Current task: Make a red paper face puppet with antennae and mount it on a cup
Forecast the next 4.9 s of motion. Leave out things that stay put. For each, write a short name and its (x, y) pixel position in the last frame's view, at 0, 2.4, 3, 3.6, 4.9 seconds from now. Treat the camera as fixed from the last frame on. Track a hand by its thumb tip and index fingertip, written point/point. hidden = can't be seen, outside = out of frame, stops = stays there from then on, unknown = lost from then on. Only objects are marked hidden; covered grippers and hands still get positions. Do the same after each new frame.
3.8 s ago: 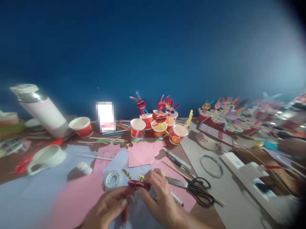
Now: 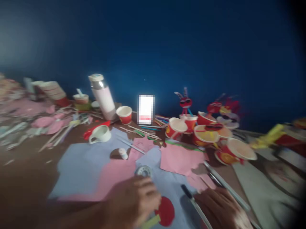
roll of clear tape: (143, 172) (143, 172) (149, 179) (161, 196) (158, 206)
left hand: (157, 201)/(155, 208) (128, 173)/(129, 166) (148, 191)/(153, 166) (152, 207)/(157, 173) (167, 216)/(164, 191)
right hand: (203, 201)/(197, 202) outside/(209, 219) (182, 192)/(177, 197) (170, 182)/(169, 188) (169, 197)/(171, 204)

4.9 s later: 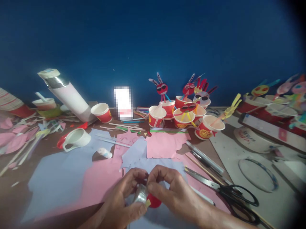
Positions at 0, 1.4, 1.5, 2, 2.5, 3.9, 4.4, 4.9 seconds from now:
roll of clear tape: (141, 195) (137, 194) (138, 194) (138, 200) (132, 210) (129, 207) (129, 208) (127, 207)
black-handled scissors: (222, 190) (222, 190) (222, 190) (222, 190) (222, 190) hidden hidden (176, 224)
left hand: (147, 203)/(147, 180) (140, 198)/(147, 177) (139, 202)/(146, 175) (136, 215)/(151, 184) (130, 224)/(155, 193) (130, 216)/(146, 182) (128, 218)/(145, 183) (127, 221)/(145, 183)
right hand: (150, 184)/(152, 191) (158, 158)/(160, 164) (159, 157)/(161, 163) (158, 158)/(162, 165) (159, 162)/(161, 164) unknown

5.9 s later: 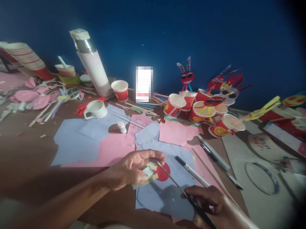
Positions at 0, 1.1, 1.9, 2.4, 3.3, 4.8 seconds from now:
roll of clear tape: (148, 173) (145, 181) (145, 190) (145, 189) (144, 189) hidden
black-handled scissors: (187, 197) (212, 170) (217, 165) stops
piece of clear tape: (158, 163) (168, 161) (170, 167) (171, 165) (182, 158) (229, 168)
left hand: (148, 180)/(163, 157) (141, 191)/(168, 167) (140, 195)/(171, 179) (141, 193)/(172, 179) (143, 191)/(170, 200) (185, 90)/(182, 88)
right hand: (190, 215)/(180, 197) (223, 180)/(214, 171) (197, 172)/(190, 175) (179, 165)/(179, 180) (190, 166)/(188, 173) (252, 186)/(228, 181)

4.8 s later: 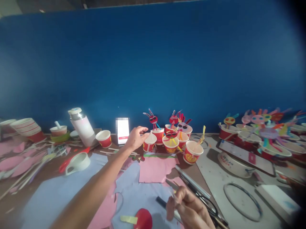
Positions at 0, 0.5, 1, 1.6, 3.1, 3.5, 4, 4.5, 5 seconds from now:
red paper cup with pale pink strips: (150, 142) (150, 139) (131, 180) (130, 201) (122, 225) (120, 227) (120, 227) (119, 227) outside
piece of clear tape: (172, 193) (172, 197) (172, 201) (158, 159) (150, 188) stops
left hand: (149, 132)/(148, 130) (148, 125)/(150, 126) (133, 156)/(137, 158) (135, 164)/(138, 168) (147, 190)/(148, 160) (150, 192)/(150, 161) (150, 191)/(150, 162) (152, 190)/(151, 163) (151, 189)/(151, 165)

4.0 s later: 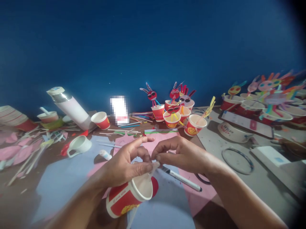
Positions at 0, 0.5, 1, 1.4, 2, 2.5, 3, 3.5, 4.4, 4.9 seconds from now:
red paper cup with pale pink strips: (129, 195) (128, 196) (128, 198) (136, 194) (136, 184) (143, 179) (140, 179) (139, 182) (137, 182) (137, 180)
piece of clear tape: (155, 163) (155, 162) (154, 163) (155, 161) (149, 147) (149, 147) (148, 145) (148, 144) (147, 144) (145, 143)
left hand: (156, 165)/(153, 138) (158, 164)/(153, 139) (156, 163)/(154, 141) (155, 163)/(158, 160) (149, 148)/(151, 147) (151, 149)/(152, 148) (149, 146)/(151, 147) (148, 146)/(149, 149) (146, 146)/(148, 149) (145, 143)/(147, 145)
right hand: (158, 157)/(153, 163) (157, 159)/(154, 167) (159, 158)/(152, 164) (157, 156)/(148, 161) (152, 149)/(150, 144) (153, 146)/(150, 147) (153, 145)/(151, 147) (151, 144)/(153, 146) (151, 143)/(153, 147) (151, 144)/(150, 145)

